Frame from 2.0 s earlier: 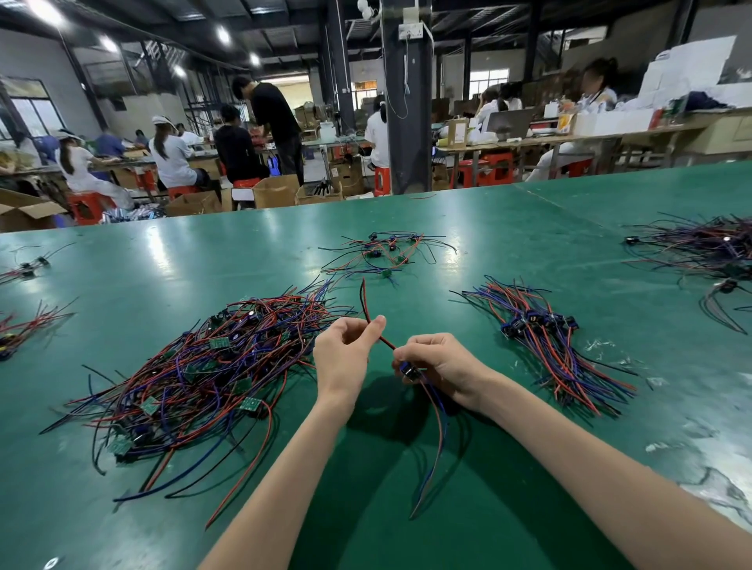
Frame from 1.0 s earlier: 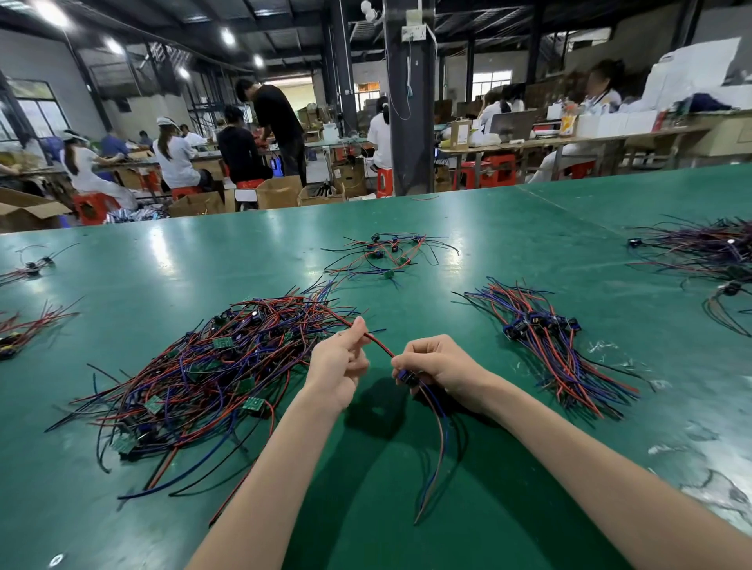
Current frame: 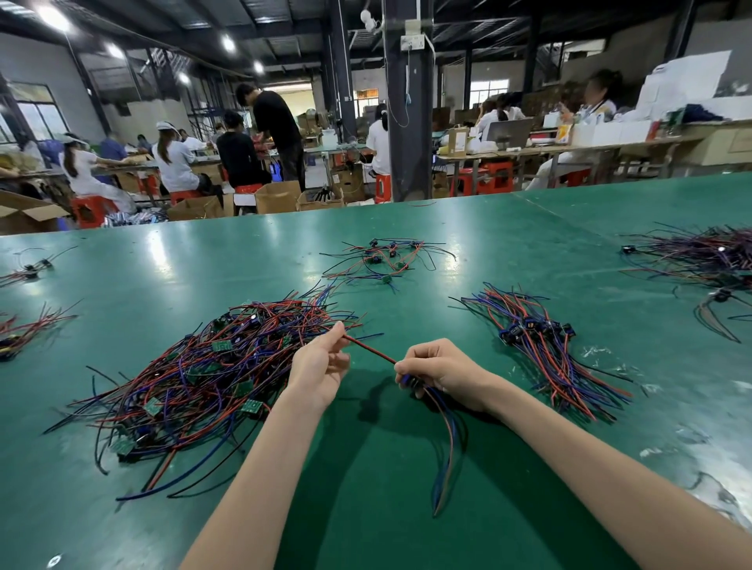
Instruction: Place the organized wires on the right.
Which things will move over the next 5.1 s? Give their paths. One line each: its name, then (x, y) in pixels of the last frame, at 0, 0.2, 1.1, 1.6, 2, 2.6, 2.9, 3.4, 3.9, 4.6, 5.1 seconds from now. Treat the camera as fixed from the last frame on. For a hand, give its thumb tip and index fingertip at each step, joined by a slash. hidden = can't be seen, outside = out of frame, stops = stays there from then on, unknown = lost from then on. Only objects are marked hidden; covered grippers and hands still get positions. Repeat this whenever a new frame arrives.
small circuit module with red, black and blue wires: (409, 380) (410, 378) (405, 388) (406, 395) (407, 397) (409, 401) (410, 400) (410, 397) (410, 397) (411, 379) (407, 380)
left hand: (344, 325)/(343, 335) (345, 324)/(343, 335) (332, 326)/(331, 335) (330, 313)/(333, 330) (332, 320)/(333, 332) (329, 326)/(338, 345) (331, 329)/(327, 343) (331, 330)/(328, 342) (326, 322)/(326, 337) (404, 356)/(401, 360) (403, 356)/(400, 367)
right hand: (394, 370)/(402, 379) (396, 368)/(404, 378) (388, 377)/(393, 389) (389, 384)/(394, 396) (390, 385)/(396, 396) (391, 389)/(395, 401) (392, 386)/(394, 401) (392, 386)/(395, 401) (394, 386)/(395, 399) (399, 368)/(397, 375) (397, 369)/(395, 379)

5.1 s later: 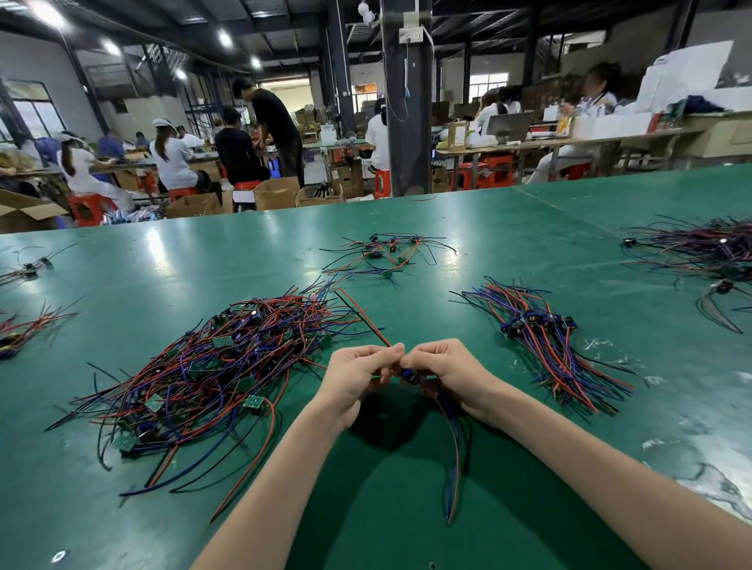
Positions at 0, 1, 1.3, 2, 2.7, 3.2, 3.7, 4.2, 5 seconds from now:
small circuit module with red, black and blue wires: (409, 375) (409, 379) (408, 376) (410, 378) (409, 382) (408, 390) (409, 362) (392, 355) (390, 337)
left hand: (405, 350)/(401, 362) (386, 331)/(379, 348) (381, 331)/(384, 350) (352, 319)/(359, 336) (323, 314)/(333, 326) (325, 314)/(332, 325) (389, 326)/(402, 337) (389, 335)/(393, 337) (395, 344)/(400, 336)
right hand: (398, 364)/(397, 374) (394, 372)/(397, 379) (393, 368)/(396, 377) (394, 370)/(396, 379) (395, 373)/(395, 384) (392, 379)/(392, 391) (399, 348)/(394, 358) (392, 355)/(385, 359) (395, 359)/(391, 367)

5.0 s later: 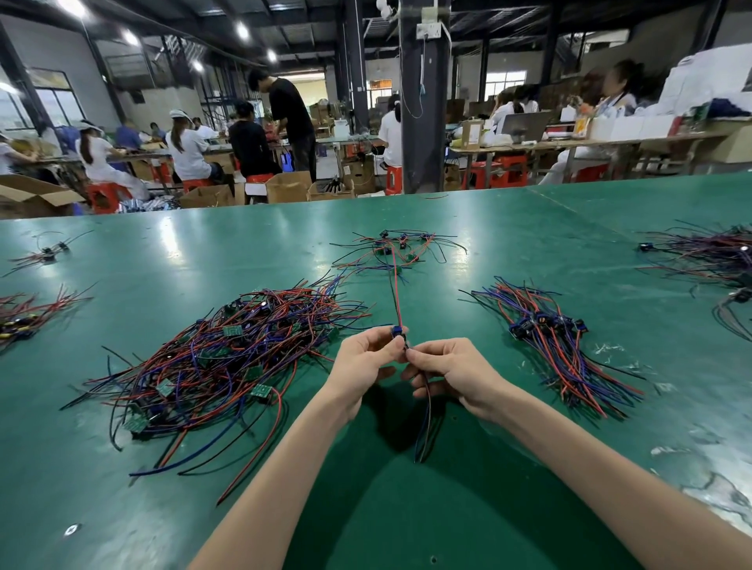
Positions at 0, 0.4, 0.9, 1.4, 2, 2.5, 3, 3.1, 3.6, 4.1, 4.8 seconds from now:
small circuit module with red, black and blue wires: (398, 333) (396, 335) (398, 335) (396, 331) (391, 330) (386, 327) (377, 326) (373, 323) (350, 319) (340, 317) (330, 317)
left hand: (404, 339)/(409, 331) (406, 348)/(411, 337) (408, 346)/(417, 349) (407, 346)/(413, 345) (405, 341)/(408, 348) (401, 336)/(403, 349) (395, 329)/(395, 339) (391, 328)/(392, 340) (365, 322)/(366, 328) (359, 319)/(358, 325) (346, 319)/(348, 327)
right hand: (403, 355)/(398, 363) (401, 354)/(398, 362) (402, 354)/(397, 360) (400, 352)/(398, 362) (398, 358)/(397, 366) (394, 362)/(403, 372) (388, 360)/(396, 369) (387, 360)/(395, 372) (380, 376)/(386, 386) (380, 383)/(383, 393) (378, 394)/(389, 417)

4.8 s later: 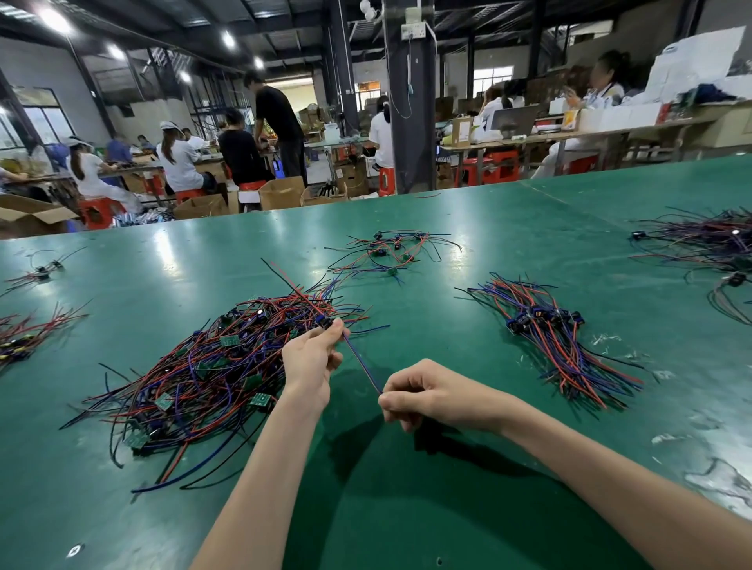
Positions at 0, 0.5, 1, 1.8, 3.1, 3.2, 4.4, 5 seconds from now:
small circuit module with red, black and blue wires: (325, 322) (324, 320) (357, 323) (385, 328) (326, 326) (324, 325) (384, 332) (326, 327)
left hand: (342, 324)/(344, 331) (337, 317)/(338, 321) (374, 325)/(376, 334) (401, 335)/(400, 341) (343, 327)/(339, 331) (341, 327)/(337, 332) (403, 340)/(393, 349) (346, 330)/(346, 335)
right hand: (376, 397)/(389, 419) (411, 357)/(408, 350) (408, 360)/(405, 354) (399, 351)/(398, 375) (372, 383)/(392, 413) (375, 387)/(387, 414) (391, 352)/(391, 374) (365, 387)/(375, 410)

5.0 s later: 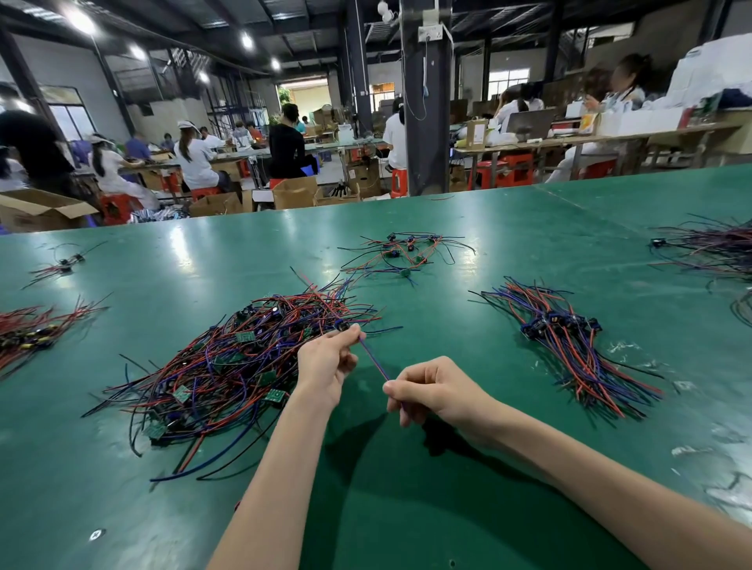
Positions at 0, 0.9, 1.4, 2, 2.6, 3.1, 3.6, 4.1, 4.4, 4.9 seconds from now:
small circuit module with red, black and blue wires: (342, 326) (379, 324) (388, 328) (332, 323) (331, 324) (332, 323) (351, 321) (401, 329) (457, 285) (557, 316)
left hand: (360, 330)/(360, 334) (396, 330)/(393, 335) (404, 336)/(402, 343) (348, 326)/(340, 333) (347, 326)/(338, 333) (348, 324)/(343, 333) (370, 324)/(370, 330) (421, 334)/(421, 340) (424, 339)/(423, 337) (418, 349)/(425, 343)
right hand: (380, 387)/(389, 410) (403, 349)/(403, 377) (404, 360)/(408, 379) (391, 385)/(396, 400) (401, 385)/(401, 400) (404, 386)/(404, 405) (398, 377)/(389, 398) (418, 352)/(418, 357) (466, 306)/(468, 310) (573, 332)/(573, 338)

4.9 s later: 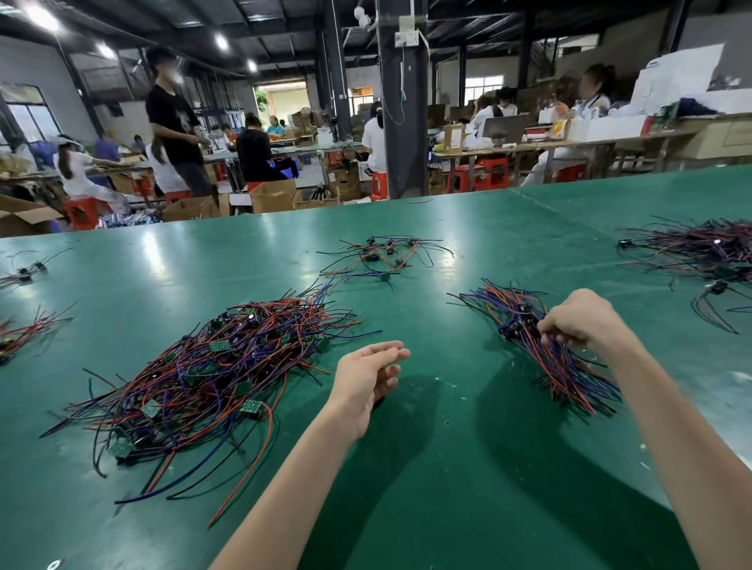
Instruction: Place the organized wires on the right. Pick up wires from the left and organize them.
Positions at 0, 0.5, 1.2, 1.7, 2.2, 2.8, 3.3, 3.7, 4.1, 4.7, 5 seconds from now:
small circuit module with red, black and blue wires: (532, 317) (536, 314) (561, 322) (558, 318) hidden hidden hidden hidden hidden hidden hidden
small circuit module with red, black and blue wires: hidden hidden hidden hidden hidden hidden hidden hidden hidden (337, 308) (348, 234)
left hand: (397, 354)/(404, 347) (396, 356)/(403, 347) (395, 358)/(404, 349) (395, 359)/(403, 350) (374, 339)/(382, 335) (279, 331)/(281, 326) (324, 336)/(329, 323) (259, 364)/(251, 342) (253, 335)/(258, 326) (342, 305)/(334, 310) (345, 240)/(341, 236)
right hand: (547, 332)/(548, 338) (555, 318)/(548, 330) (572, 340)/(578, 341) (577, 330)/(572, 324) (517, 319)/(505, 295) (422, 360)/(409, 358) (416, 368)/(402, 367) stops

